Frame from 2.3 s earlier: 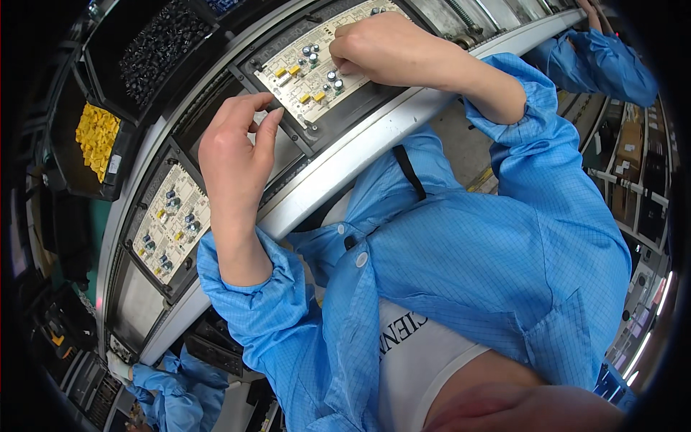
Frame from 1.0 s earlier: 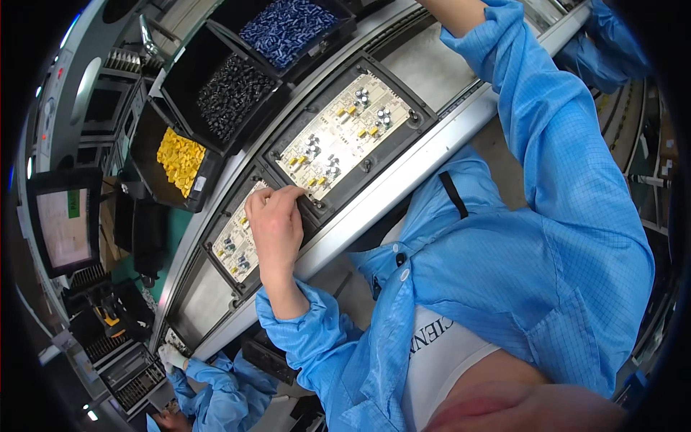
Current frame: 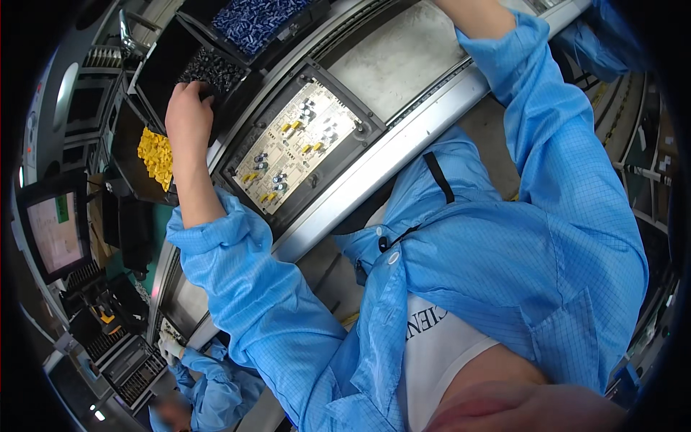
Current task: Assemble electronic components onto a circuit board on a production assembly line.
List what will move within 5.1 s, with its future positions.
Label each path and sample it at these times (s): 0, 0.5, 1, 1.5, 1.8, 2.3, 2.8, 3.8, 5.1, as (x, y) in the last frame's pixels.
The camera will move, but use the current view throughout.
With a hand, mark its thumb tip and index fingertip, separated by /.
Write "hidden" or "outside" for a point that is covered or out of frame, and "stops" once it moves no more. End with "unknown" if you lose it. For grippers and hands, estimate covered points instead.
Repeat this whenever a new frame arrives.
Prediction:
small black capacitor: hidden (204, 95) (271, 106) (286, 108) (291, 108) (295, 109) (298, 111) (298, 111) hidden
small black capacitor: hidden hidden hidden hidden hidden hidden hidden (197, 126) (320, 128)
small metal-leaded component: hidden (315, 59) (313, 85) (309, 81) (305, 82) (303, 86) (319, 81) hidden hidden
left hand: (206, 98)/(203, 89) (208, 96)/(201, 93) (274, 111)/(271, 104) (282, 114)/(282, 103) (287, 110)/(287, 102) (288, 111)/(288, 105) (226, 100)/(222, 94) (195, 120)/(194, 111) (310, 128)/(310, 122)
right hand: outside (318, 48)/(312, 54) (325, 86)/(317, 85) (318, 81)/(313, 83) (314, 82)/(309, 85) (312, 85)/(306, 87) (325, 78)/(329, 83) (328, 75)/(334, 67) (343, 46)/(333, 53)

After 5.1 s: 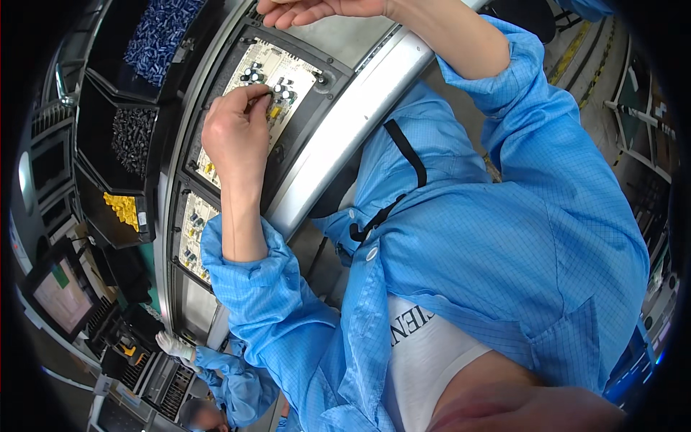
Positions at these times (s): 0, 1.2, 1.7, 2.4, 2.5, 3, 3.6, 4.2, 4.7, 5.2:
small black capacitor: hidden hidden hidden hidden hidden (131, 132) (134, 138) (214, 130) (216, 130) (214, 141)
small metal-leaded component: hidden (260, 26) hidden hidden hidden (222, 38) (224, 61) (224, 72) (222, 80) hidden
left hand: (263, 99)/(261, 92) (265, 94)/(263, 77) (131, 135)/(125, 128) (136, 126)/(134, 116) (137, 125)/(135, 114) (132, 127)/(129, 126) (140, 147)/(137, 130) (211, 132)/(210, 123) (218, 129)/(213, 114) (135, 144)/(130, 137)
right hand: outside/(265, 9) (269, 23)/(269, 26) (319, 38)/(320, 33) (316, 36)/(330, 22) (298, 28)/(315, 19) (225, 28)/(218, 38) (226, 55)/(224, 58) (230, 69)/(226, 73) (230, 74)/(227, 76) (227, 78)/(227, 79)

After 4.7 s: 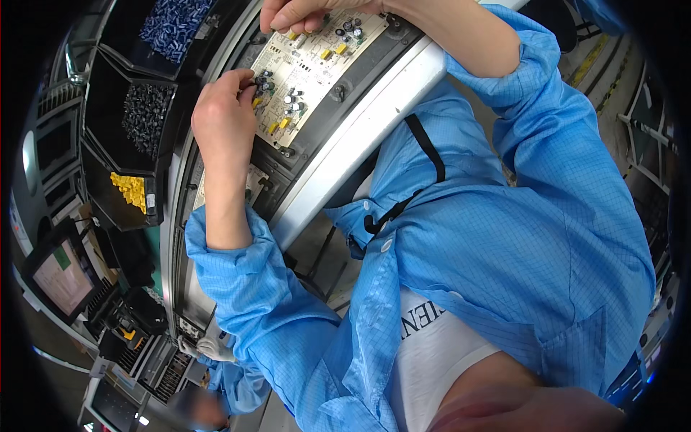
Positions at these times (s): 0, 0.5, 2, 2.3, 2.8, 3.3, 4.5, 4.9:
small black capacitor: hidden hidden (158, 119) (269, 113) (282, 99) (285, 103) stops
left hand: (252, 87)/(248, 70) (152, 104)/(147, 97) (160, 120)/(161, 107) (265, 112)/(264, 101) (276, 103)/(274, 94) (268, 102)/(266, 92) (187, 191)/(187, 183) (183, 201)/(182, 194)
right hand: (279, 25)/(274, 28) (275, 28)/(272, 31) outside outside outside (268, 3)/(258, 2) (344, 45)/(355, 37) (328, 108)/(328, 88)

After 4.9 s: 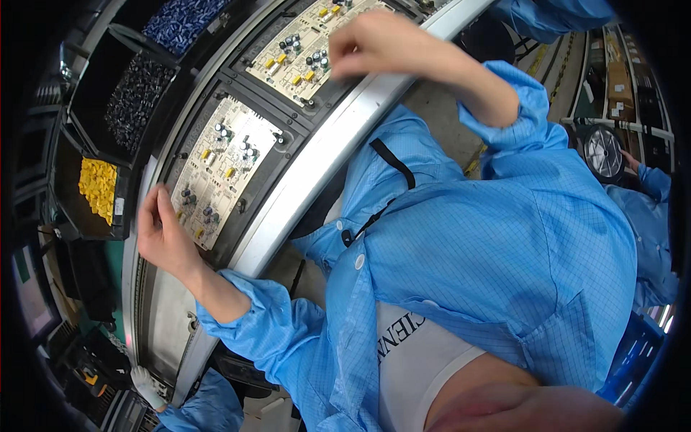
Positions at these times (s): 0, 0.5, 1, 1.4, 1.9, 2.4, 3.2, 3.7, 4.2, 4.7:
circuit board panel in black carrier: (311, 45) (341, 24) outside outside stops
yellow box capacitor: hidden hidden hidden hidden hidden hidden hidden (122, 191) (119, 199) (117, 216)
left hand: (161, 191)/(160, 185) (174, 243)/(166, 239) (181, 243)/(162, 237) (182, 261)/(157, 261) (114, 169)/(101, 167) (106, 151)/(100, 152) (105, 172)/(106, 155) (99, 185)/(96, 180) (97, 198)/(95, 192) (94, 215)/(93, 208)
right hand: (341, 74)/(340, 60) (354, 85)/(348, 79) (396, 18)/(394, 13) (273, 87)/(273, 74) (280, 84)/(281, 72) (281, 79)/(273, 72) (270, 64)/(264, 58) (277, 64)/(271, 60) (278, 66)/(272, 63) (281, 70)/(272, 67)

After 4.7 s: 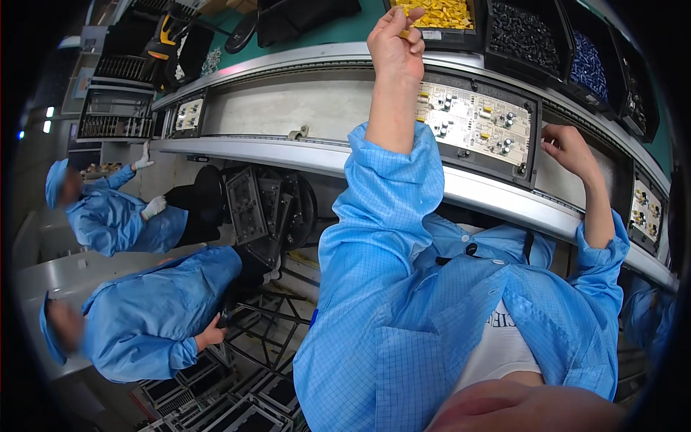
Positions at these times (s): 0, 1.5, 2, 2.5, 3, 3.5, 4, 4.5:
yellow box capacitor: (405, 32) (491, 67) (495, 105) (498, 113) (506, 115) stops
small blue capacitor: hidden hidden hidden hidden hidden (555, 116) (533, 118) (523, 117)
left hand: (401, 10)/(405, 7) (487, 63)/(491, 61) (491, 104)/(492, 98) (492, 107)/(493, 103) (502, 110)/(502, 106) (496, 81)/(495, 77) (484, 54)/(489, 54) (489, 53)/(495, 58)
right hand: (545, 146)/(544, 139) (580, 60)/(581, 55) (595, 44)/(594, 48) (597, 50)/(595, 50) (613, 48)/(608, 56) (564, 117)/(555, 107) (541, 119)/(535, 121) (532, 122)/(534, 122)

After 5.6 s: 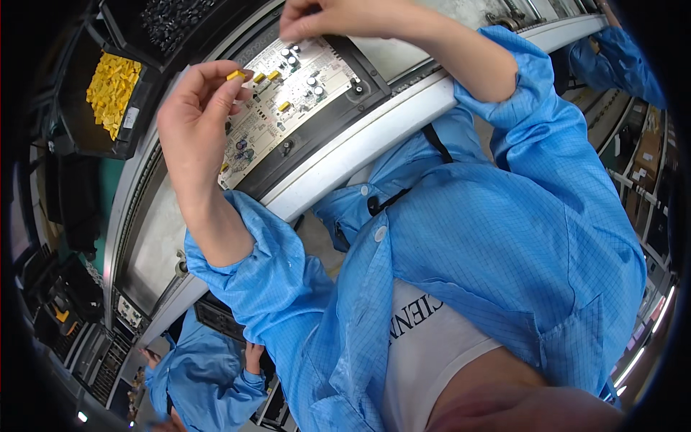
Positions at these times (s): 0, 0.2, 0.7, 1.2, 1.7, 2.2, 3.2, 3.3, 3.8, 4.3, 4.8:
yellow box capacitor: (234, 76) (296, 53) (313, 86) (285, 97) stops
small blue capacitor: hidden outside (284, 9) outside hidden hidden hidden hidden outside (295, 11) (284, 19)
left hand: (235, 78)/(237, 65) (282, 83)/(286, 65) (294, 99)/(289, 93) (202, 120)/(197, 109) (118, 275)/(112, 283) (116, 273)/(113, 273) (107, 282)/(102, 281) (100, 287)/(95, 284) (99, 83)/(98, 65) (107, 71)/(103, 71) (107, 52)/(102, 56)
right hand: (294, 34)/(297, 30) (300, 0)/(287, 4) outside/(277, 11) outside outside outside outside outside outside (305, 7)/(289, 6) (293, 25)/(279, 15)

